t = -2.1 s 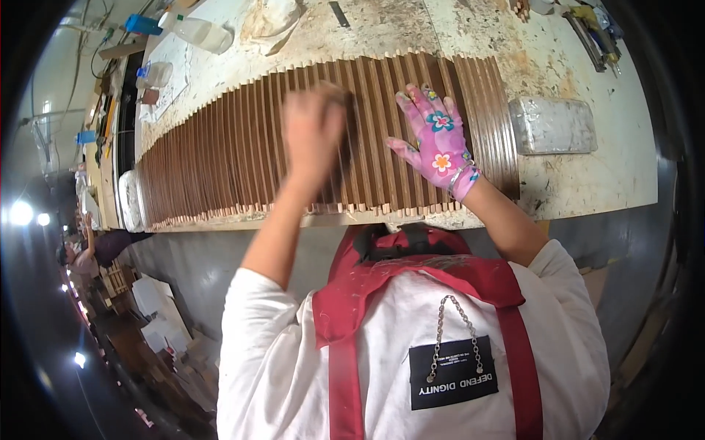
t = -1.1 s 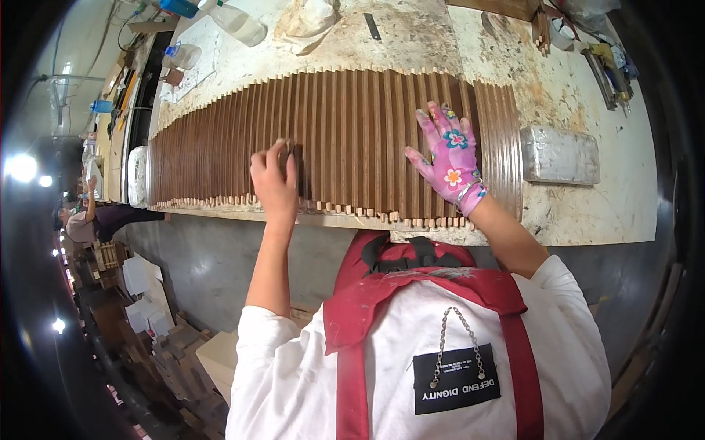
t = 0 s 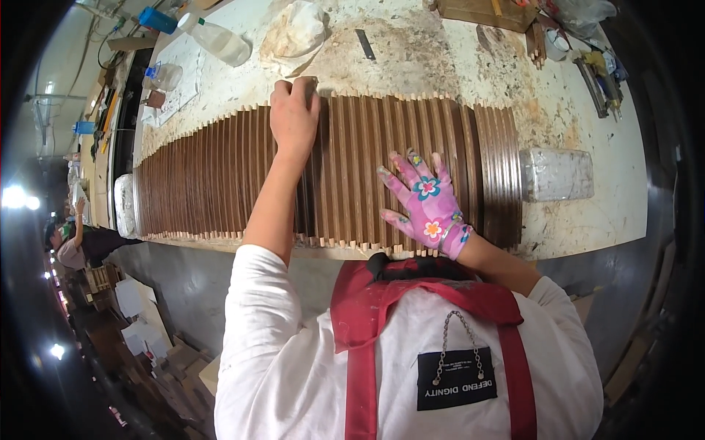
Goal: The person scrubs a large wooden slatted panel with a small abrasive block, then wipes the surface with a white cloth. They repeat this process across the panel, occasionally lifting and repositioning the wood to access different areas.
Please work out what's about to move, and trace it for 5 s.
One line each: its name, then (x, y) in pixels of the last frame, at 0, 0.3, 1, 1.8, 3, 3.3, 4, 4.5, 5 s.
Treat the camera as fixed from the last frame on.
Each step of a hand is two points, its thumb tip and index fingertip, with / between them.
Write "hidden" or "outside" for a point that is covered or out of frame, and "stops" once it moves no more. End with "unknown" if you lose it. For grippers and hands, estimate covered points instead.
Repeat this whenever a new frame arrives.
small abrasive block: (310, 89) (272, 93) (303, 201) (316, 124) (274, 188) (293, 217) (208, 205) (228, 168) (224, 135)
left hand: (318, 96)/(314, 84) (284, 100)/(275, 91) (296, 210)/(296, 195) (312, 134)/(311, 119) (268, 198)/(269, 184) (280, 223)/(279, 209) (216, 215)/(209, 203) (221, 178)/(219, 164) (221, 142)/(219, 131)
right hand: (387, 211)/(385, 169) (385, 212)/(383, 169) (388, 208)/(387, 165) (329, 189)/(334, 146) (325, 185)/(328, 145) (323, 184)/(325, 144) (321, 180)/(324, 140) (242, 231)/(234, 199) (231, 236)/(222, 204)

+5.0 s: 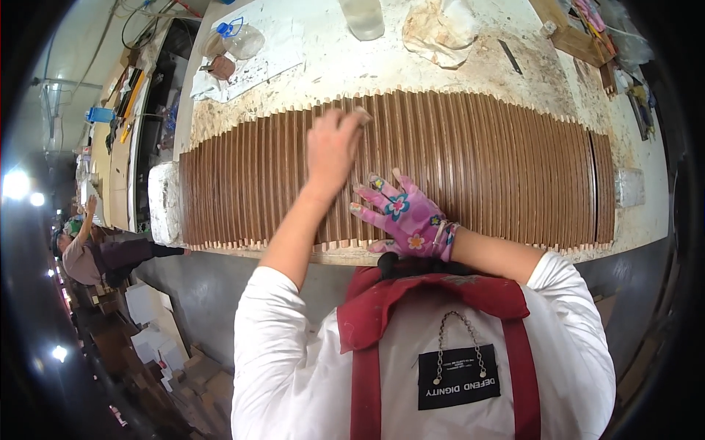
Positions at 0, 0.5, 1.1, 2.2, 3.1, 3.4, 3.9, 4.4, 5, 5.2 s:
small abrasive block: (360, 118) (284, 127) (304, 218) (260, 169) (212, 146) (265, 139) (235, 218) (195, 228) (219, 151) (196, 142)
left hand: (354, 126)/(354, 112) (293, 137)/(290, 128) (298, 234)/(297, 219) (261, 188)/(262, 174) (218, 150)/(218, 140) (257, 146)/(261, 137) (224, 227)/(226, 213) (201, 239)/(192, 226) (211, 165)/(215, 155) (194, 151)/(191, 141)
right hand: (372, 247)/(358, 206) (373, 249)/(357, 208) (376, 244)/(358, 203) (318, 247)/(298, 211) (316, 250)/(297, 212) (317, 248)/(297, 209) (318, 247)/(299, 210) (278, 243)/(261, 209) (283, 241)/(267, 210) unknown

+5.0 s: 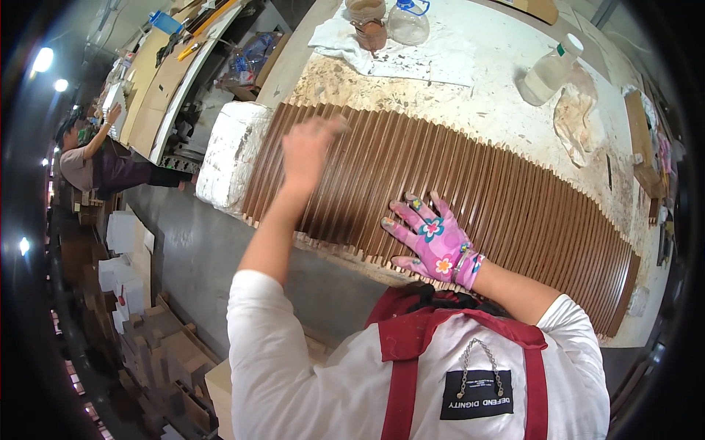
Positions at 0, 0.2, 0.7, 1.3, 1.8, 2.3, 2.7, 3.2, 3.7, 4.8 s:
small abrasive block: (339, 124) (313, 99) (321, 96) (307, 94) (330, 208) (392, 239) (362, 193) (448, 43) (434, 62) (434, 62)
stained white cloth: (577, 119) (577, 119) (577, 119) (577, 119) (577, 119) (577, 119) (577, 119) (577, 119) (577, 119) (588, 102)
left hand: (323, 135)/(334, 126) (307, 109)/(308, 95) (311, 105)/(323, 89) (299, 102)/(307, 87) (314, 215)/(333, 198) (367, 229)/(388, 209) (301, 217)/(309, 199) (255, 235)/(267, 235) (250, 230)/(245, 221) (240, 260)/(233, 250)

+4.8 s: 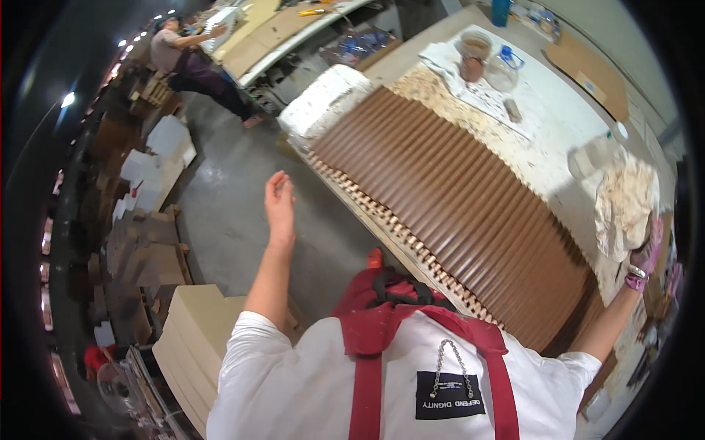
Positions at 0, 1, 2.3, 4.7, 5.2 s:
stained white cloth: (625, 203) (491, 234) (368, 122) (422, 100) (430, 111)
left hand: (289, 181)/(286, 173) (488, 188)/(496, 178) (329, 173)/(321, 165) (322, 174)/(317, 168) (332, 189)/(323, 172)
right hand: (648, 225)/(652, 214) (549, 242)/(515, 190) (340, 146)/(334, 134) (391, 81)/(389, 83) (398, 79)/(396, 73)

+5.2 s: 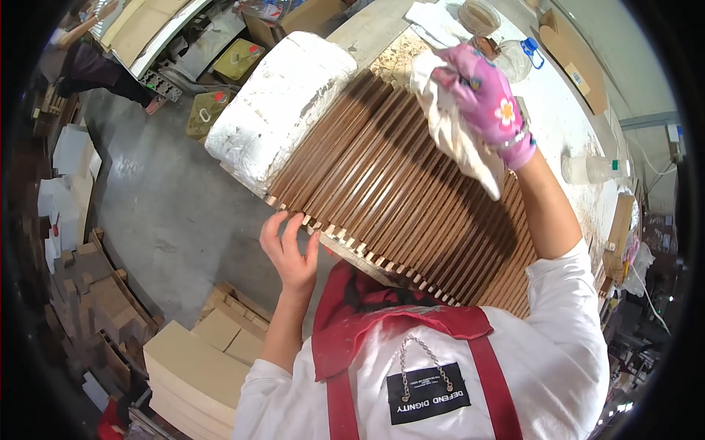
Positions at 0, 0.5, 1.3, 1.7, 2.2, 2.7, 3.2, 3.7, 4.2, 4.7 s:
stained white cloth: (452, 121) (438, 114) (429, 140) (434, 115) (472, 97) (444, 121) (492, 118) (446, 189) (463, 202) (500, 150)
left hand: (312, 233)/(298, 215) (321, 223)/(319, 206) (350, 229)/(351, 203) (349, 225)/(346, 200) (346, 224)/(345, 196) unknown
right hand: (433, 81)/(424, 67) (409, 88)/(398, 89) (407, 146)/(393, 138) (400, 142)/(401, 137) (426, 85)/(420, 82) (423, 108)/(419, 97) (470, 77)/(455, 77) (397, 189)/(396, 181) (448, 189)/(448, 167) (494, 109)/(479, 104)

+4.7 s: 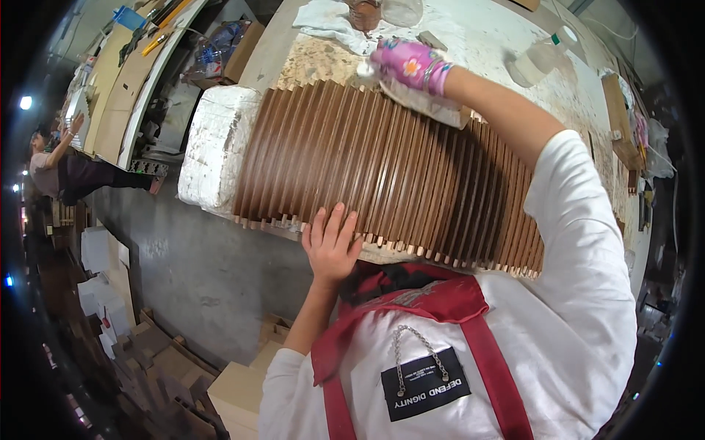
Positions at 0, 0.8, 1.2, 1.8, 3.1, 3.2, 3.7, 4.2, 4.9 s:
stained white cloth: (410, 90) (361, 159) (411, 90) (445, 91) (339, 141) (330, 154) (311, 165) (320, 152) (301, 187)
left hand: (357, 235)/(351, 212) (368, 238)/(364, 215) (375, 241)/(376, 215) (385, 232)/(383, 196) (324, 180)/(331, 151) (341, 171)/(349, 149) (319, 179)/(324, 173) (327, 170)/(340, 158) (259, 193)/(267, 159)
right hand: (382, 59)/(365, 63) (368, 192)/(352, 183) (377, 67)/(371, 68) (426, 46)/(411, 44) (362, 141)/(342, 115) (365, 139)/(343, 114) (354, 144)/(337, 116) (361, 136)/(343, 115) (345, 102)/(315, 92)

